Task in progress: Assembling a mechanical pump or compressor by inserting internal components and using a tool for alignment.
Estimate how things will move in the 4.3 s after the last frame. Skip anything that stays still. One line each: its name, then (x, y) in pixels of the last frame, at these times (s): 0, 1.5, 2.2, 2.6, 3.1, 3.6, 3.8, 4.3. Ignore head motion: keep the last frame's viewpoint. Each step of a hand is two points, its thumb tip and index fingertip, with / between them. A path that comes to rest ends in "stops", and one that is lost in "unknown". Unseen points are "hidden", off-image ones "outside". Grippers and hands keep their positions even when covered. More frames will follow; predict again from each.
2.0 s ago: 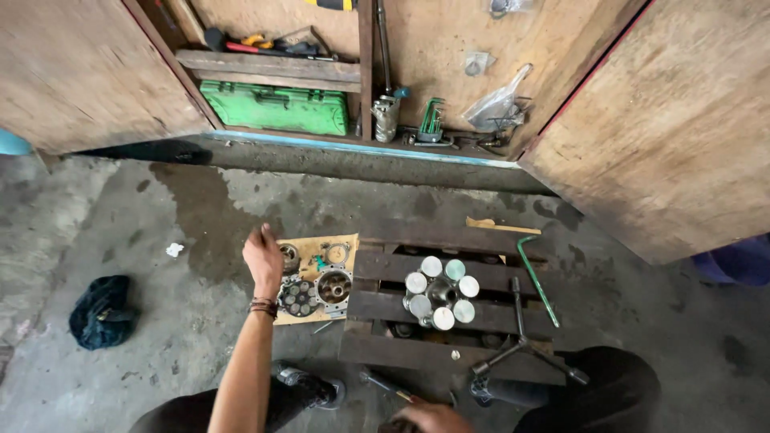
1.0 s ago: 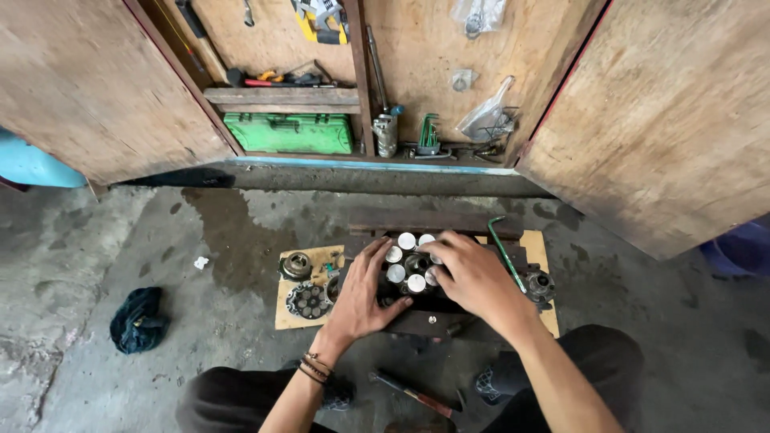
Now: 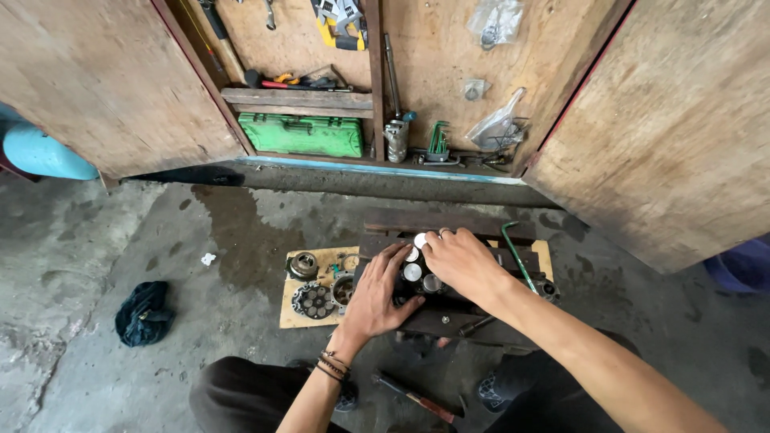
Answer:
right hand: (439, 251)/(436, 251) (441, 234)/(441, 233) (427, 266)/(427, 244) (438, 271)/(439, 253) (436, 263)/(437, 249) (430, 270)/(431, 253) (433, 270)/(434, 252) (445, 257)/(449, 244)

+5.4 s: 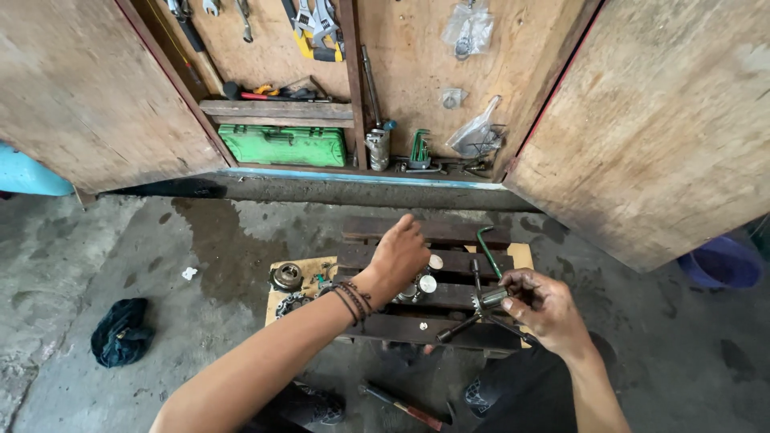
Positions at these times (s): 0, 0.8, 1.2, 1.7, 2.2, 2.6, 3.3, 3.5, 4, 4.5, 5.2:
seven-piston wobble plate assembly: (423, 275) (417, 276) (411, 272) (401, 271) (397, 272) (398, 273) (400, 275) (401, 275) (405, 271) (411, 268) (387, 272)
short steel shaft with gear: (493, 298) (485, 301) (470, 288) (413, 261) (411, 265) (409, 267) (411, 270) (411, 269) (405, 269) (412, 265) (393, 273)
left hand: (415, 255)/(410, 257) (402, 259)/(405, 256) (399, 266)/(396, 255) (398, 281)/(395, 253) (393, 278)/(391, 254) (393, 280)/(391, 254) (407, 306)/(390, 254) (414, 312)/(388, 249) (395, 305)/(382, 257) (396, 303)/(383, 256) (368, 310)/(355, 251)
right hand: (505, 306)/(501, 286) (495, 310)/(493, 291) (473, 292)/(474, 275) (409, 270)/(413, 253) (404, 277)/(410, 267) (407, 278)/(404, 263) (409, 280)/(411, 264) (410, 282)/(408, 261) (432, 265)/(437, 264) (410, 275)/(427, 261) (400, 290)/(400, 260)

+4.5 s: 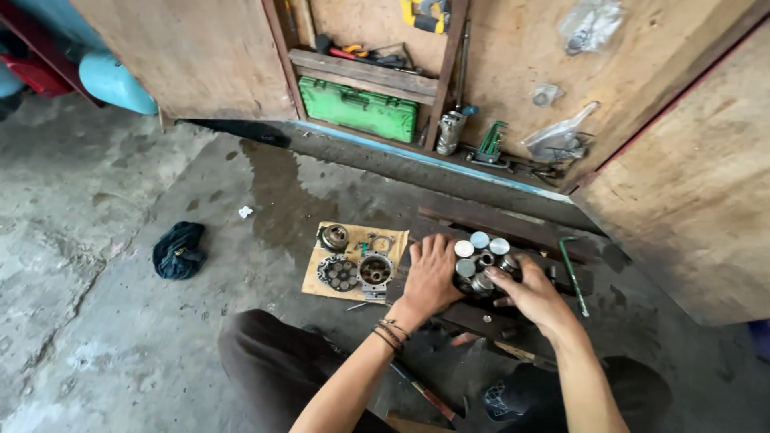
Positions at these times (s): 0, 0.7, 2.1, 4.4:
seven-piston wobble plate assembly: (485, 262) (470, 261) (328, 266) (370, 267)
short steel shaft with gear: (486, 260) (475, 263) (327, 272) hidden
left hand: (458, 293)/(456, 244) (442, 293)/(444, 232) (317, 257)/(321, 252) (379, 261)/(367, 266)
right hand: (489, 269)/(503, 259) (479, 282)/(481, 252) (325, 280)/(343, 260) unknown

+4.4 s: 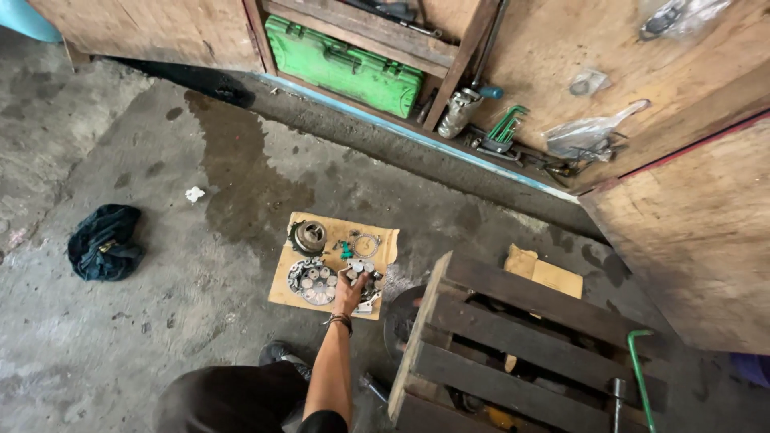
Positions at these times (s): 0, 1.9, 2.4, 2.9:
seven-piston wobble plate assembly: (360, 279) (371, 306) stops
left hand: (371, 272)/(355, 274) (337, 294)/(333, 303) (308, 299)/(298, 291) (330, 332)/(309, 306)

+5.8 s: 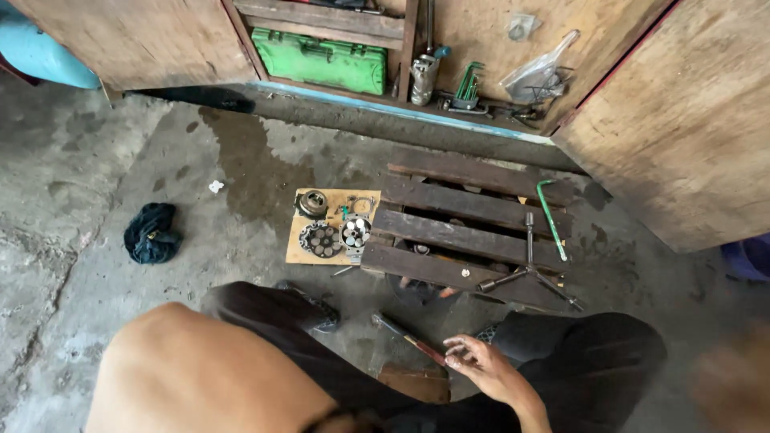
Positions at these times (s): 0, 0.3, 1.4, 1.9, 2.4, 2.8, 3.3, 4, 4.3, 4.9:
right hand: (448, 362)/(445, 348) (447, 362)/(442, 349) (588, 318)/(577, 327) (625, 288)/(615, 298) (630, 250)/(628, 261) (612, 257)/(615, 255) (572, 276)/(589, 276) (539, 265)/(575, 265) (533, 261)/(575, 248) (538, 257)/(576, 237)

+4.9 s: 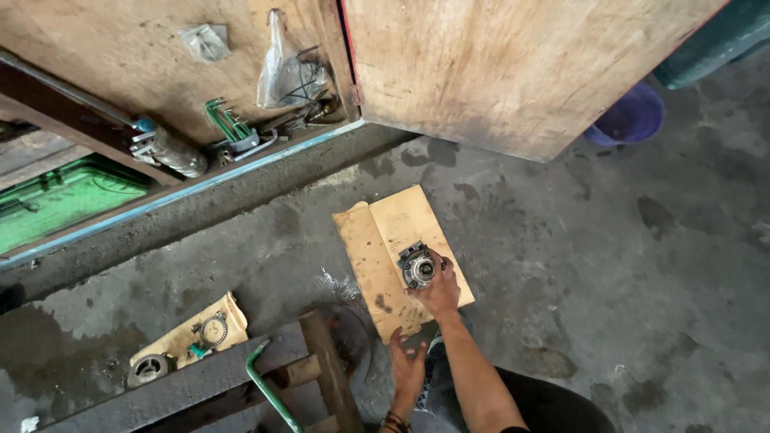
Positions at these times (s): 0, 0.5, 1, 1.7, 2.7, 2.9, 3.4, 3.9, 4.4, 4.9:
grey metal compressor body: (417, 267) (418, 265) (415, 264) (426, 265) (449, 269) (456, 262) (468, 266) (530, 266) (391, 332) (152, 383)
left hand: (424, 345)/(401, 327) (427, 327)/(403, 309) (419, 337)/(396, 321) (416, 346)/(396, 329) (429, 361)/(413, 343) (450, 352)/(433, 335) (421, 283)/(426, 277) (448, 315)/(444, 305) outside/(239, 421) outside
right hand: (405, 294)/(430, 251) (407, 289)/(428, 249) (406, 273)/(431, 246) (428, 264)/(447, 245) (460, 259)/(473, 248) (467, 256)/(480, 243) (475, 263)/(496, 257) (572, 262)/(582, 249) outside/(371, 299) outside

